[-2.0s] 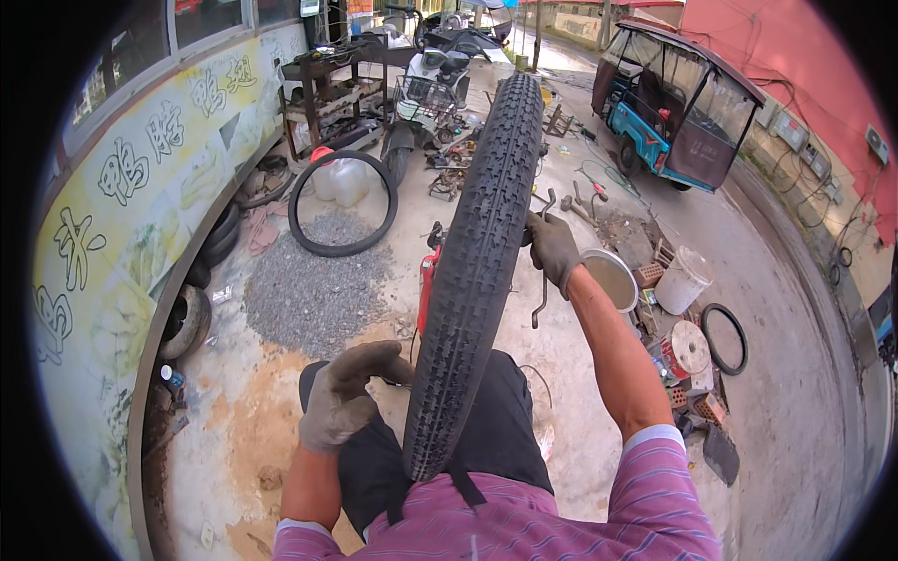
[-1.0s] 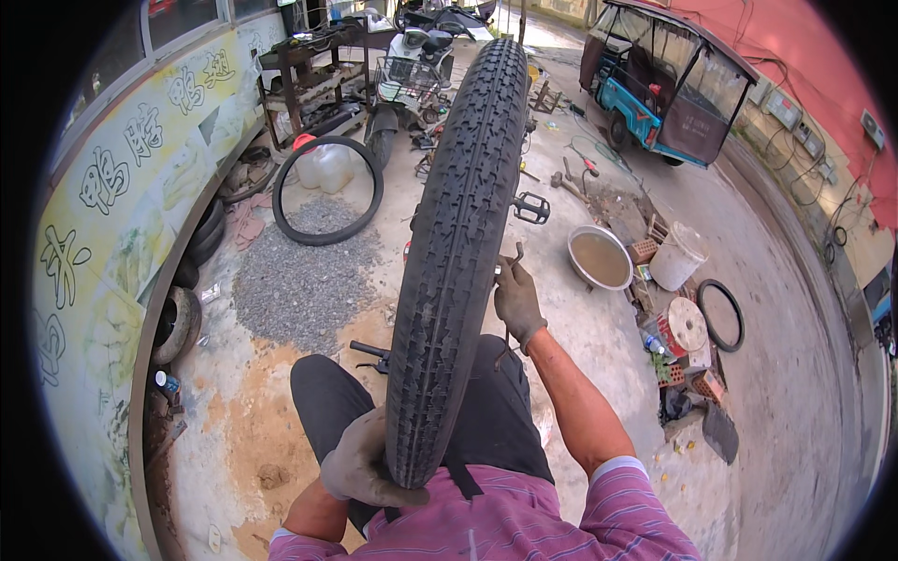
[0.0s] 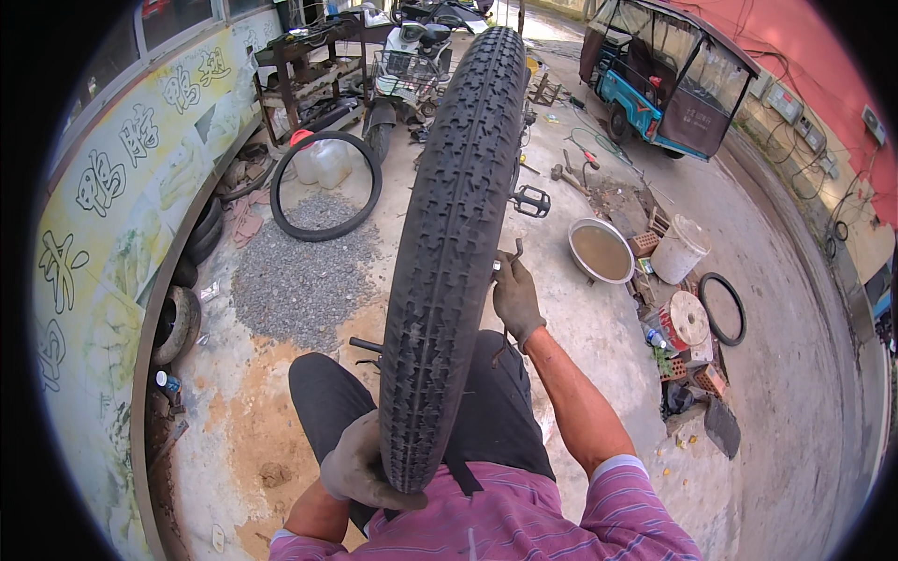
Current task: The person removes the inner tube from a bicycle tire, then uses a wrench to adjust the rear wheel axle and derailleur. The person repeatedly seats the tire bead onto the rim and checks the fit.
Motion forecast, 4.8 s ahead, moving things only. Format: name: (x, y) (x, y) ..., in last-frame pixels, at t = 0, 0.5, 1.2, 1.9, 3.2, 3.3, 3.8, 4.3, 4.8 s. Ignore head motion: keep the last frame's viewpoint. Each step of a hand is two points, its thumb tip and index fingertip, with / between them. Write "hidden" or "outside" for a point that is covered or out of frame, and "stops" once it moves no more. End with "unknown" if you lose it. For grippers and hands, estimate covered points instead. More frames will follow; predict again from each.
metal offset ring wrench: (508, 300) (579, 233) (538, 210) (566, 206) (556, 204) (551, 205) (557, 207) (558, 219) (555, 314)
bicycle front wheel with black tire: (446, 259) (447, 257) (460, 257) (525, 259) (536, 260) (531, 259) (485, 265) (436, 260) (436, 260)
left hand: (422, 509)/(433, 438) (409, 337)/(395, 297) (419, 311)/(418, 289) (404, 233)/(404, 218) (439, 200)/(452, 204) (438, 199)/(451, 204) (424, 197)/(438, 202) (421, 196)/(433, 197) (414, 197)/(425, 195)
right hand: (496, 256)/(485, 254) (624, 175)/(572, 173) (559, 127)/(531, 143) (576, 114)/(577, 100) (555, 108)/(555, 113) (558, 106)/(554, 107) (549, 196)/(577, 203) (564, 199)/(592, 201) (561, 344)/(552, 324)

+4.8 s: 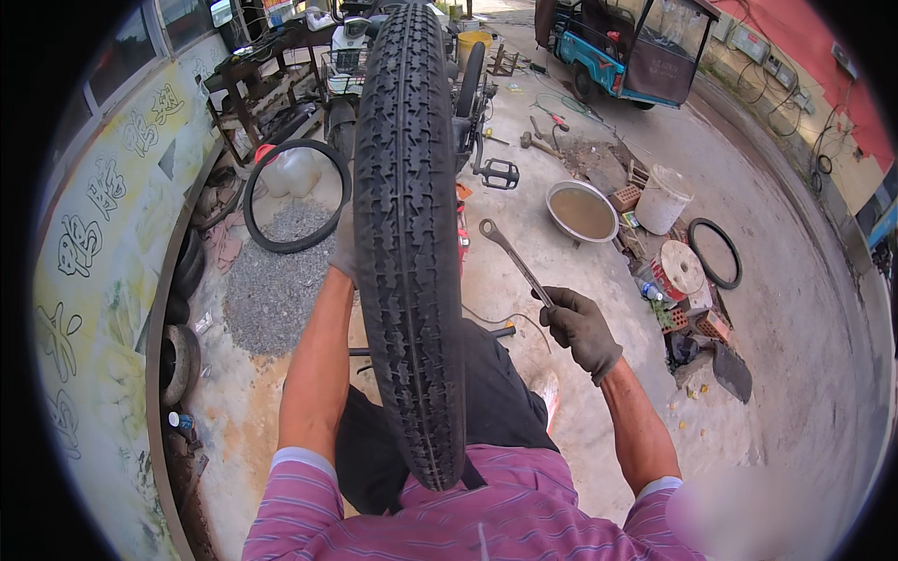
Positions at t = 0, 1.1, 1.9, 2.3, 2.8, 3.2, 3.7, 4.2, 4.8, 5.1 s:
metal offset ring wrench: (536, 285) (476, 300) (496, 302) (499, 291) (611, 236) (132, 327) (356, 313) (373, 282) (383, 284) (386, 317)
bicycle front wheel with black tire: (410, 250) (407, 253) (483, 239) (480, 235) (365, 272) (365, 272) (476, 225) (480, 225) (481, 230) (486, 233)
left hand: (374, 192)/(386, 187) (370, 198)/(377, 187) (381, 211)/(389, 199) (389, 206)/(395, 195) (285, 246)/(285, 198) unknown
right hand: (547, 315)/(535, 296) (470, 322)/(475, 297) (495, 306)/(482, 342) (505, 298)/(486, 332) (614, 247)/(565, 257) (318, 301)/(318, 165) (477, 184)/(470, 186) (461, 186)/(446, 204) (461, 184)/(441, 213) (460, 181)/(442, 214)

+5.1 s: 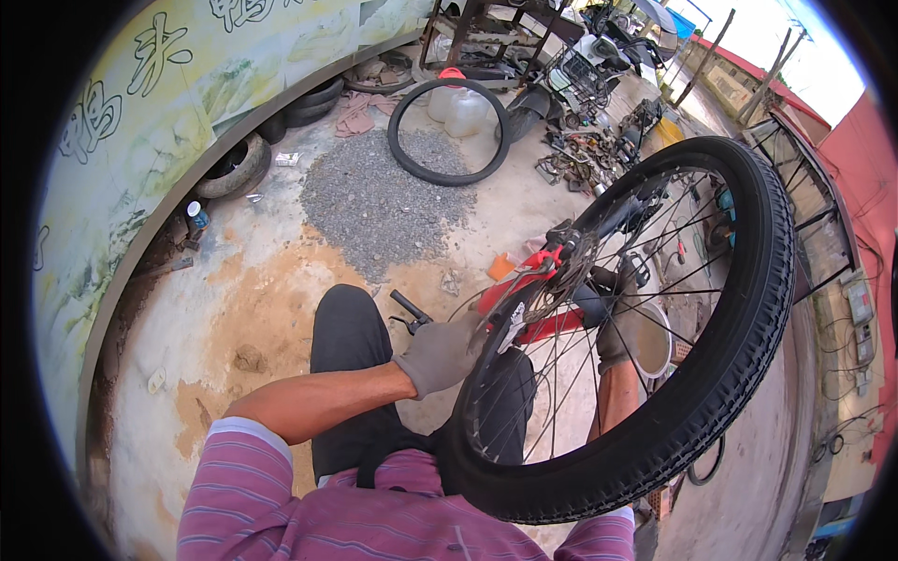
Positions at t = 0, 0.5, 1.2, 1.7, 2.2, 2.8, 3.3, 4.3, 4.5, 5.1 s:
metal offset ring wrench: (488, 314) (493, 305) (398, 266) (405, 265) (403, 267) (400, 268) (399, 268) (404, 273) stops
bicycle front wheel with black tire: (600, 311) (616, 319) (614, 318) (606, 323) (619, 321) (622, 319) (614, 317) stops
left hand: (482, 336)/(475, 323) (495, 322)/(493, 309) (413, 269)/(416, 274) (419, 266)/(420, 273) (417, 268)/(419, 271) (414, 271)/(417, 274) (413, 272)/(416, 276) (417, 277)/(420, 280) stops
right hand: (633, 268)/(593, 274) (634, 271)/(600, 276) (702, 253)/(680, 232) (701, 330)/(688, 280) (533, 421)/(525, 413) (500, 400)/(463, 399) (490, 389)/(462, 389) (490, 377)/(461, 376) stops

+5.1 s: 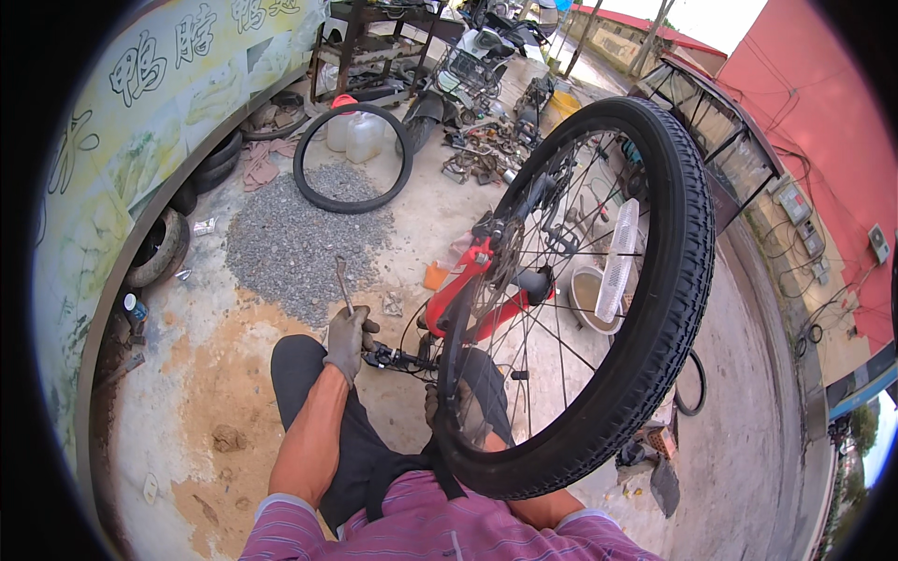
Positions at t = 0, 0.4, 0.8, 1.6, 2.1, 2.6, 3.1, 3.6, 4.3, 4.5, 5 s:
metal offset ring wrench: (351, 309) (351, 309) (351, 308) (338, 312) (380, 300) (481, 274) (725, 219) (639, 332) (550, 355) (543, 359) (551, 357)
bicycle front wheel with black tire: (553, 289) (556, 289) (554, 291) (443, 248) (402, 241) (421, 247) (421, 247) (448, 254) (425, 252) (433, 256) (440, 267)
left hand: (363, 309)/(367, 311) (364, 309)/(367, 311) (363, 308)/(367, 311) (355, 316)/(358, 316) (360, 319)/(360, 319) (363, 313)/(370, 312) (686, 244)/(646, 211) (491, 196)/(486, 188) (453, 245)/(452, 237) (458, 248)/(457, 240) (462, 252)/(461, 243)
right hand: (459, 380)/(430, 388) (460, 380)/(431, 386) (460, 378)/(430, 387) (446, 371)/(429, 380) (440, 367)/(418, 376) (497, 369)/(489, 356) (735, 274)/(726, 201) (653, 312)/(620, 300) (538, 341)/(523, 337) (528, 345)/(516, 344) (535, 355)/(526, 358)

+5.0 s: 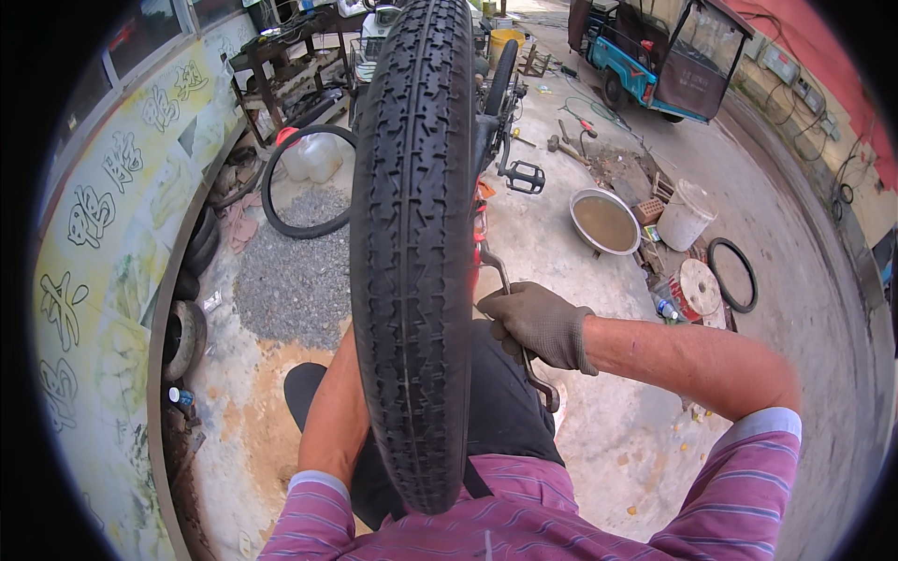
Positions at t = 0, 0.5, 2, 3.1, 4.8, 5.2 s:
bicycle front wheel with black tire: (413, 252) (406, 243) (503, 239) (385, 251) (390, 262) (430, 310)
left hand: (400, 239)/(402, 228) (403, 238)/(404, 228) (386, 230)/(401, 225) (371, 241)/(383, 229) (372, 244)/(377, 230) (381, 263)/(382, 263)
right hand: (490, 325)/(488, 329) (488, 309)/(483, 301) (497, 281)/(502, 281) (508, 384)/(495, 345) (547, 260)/(539, 245) (526, 341)/(513, 337)

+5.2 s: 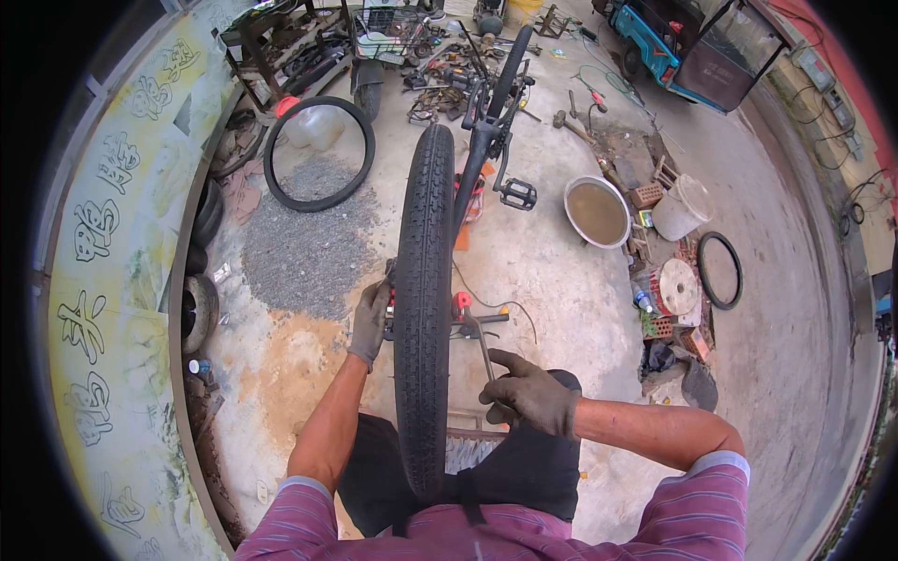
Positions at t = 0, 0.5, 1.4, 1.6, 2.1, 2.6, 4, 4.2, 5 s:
metal offset ring wrench: (485, 358) (522, 351) (673, 463) (691, 405) hidden hidden (572, 47) (570, 61) (572, 60)
bicycle front wheel with black tire: (425, 309) (390, 315) (404, 312) (422, 304) (424, 274) stops
left hand: (385, 288)/(385, 280) (360, 322)/(353, 294) (434, 271)/(366, 225) (528, 153)/(476, 114) (558, 127)/(531, 137) (510, 59)/(495, 67) (540, 39)/(540, 44) (537, 64)/(537, 69) (539, 57)/(538, 60)
right hand: (488, 390)/(482, 377) (507, 349)/(498, 357) (662, 465)/(664, 475) (684, 397)/(679, 401) (705, 283)/(701, 294) (692, 229)/(691, 235) (565, 46)/(562, 48) (566, 61)/(562, 64) (573, 59)/(570, 63)

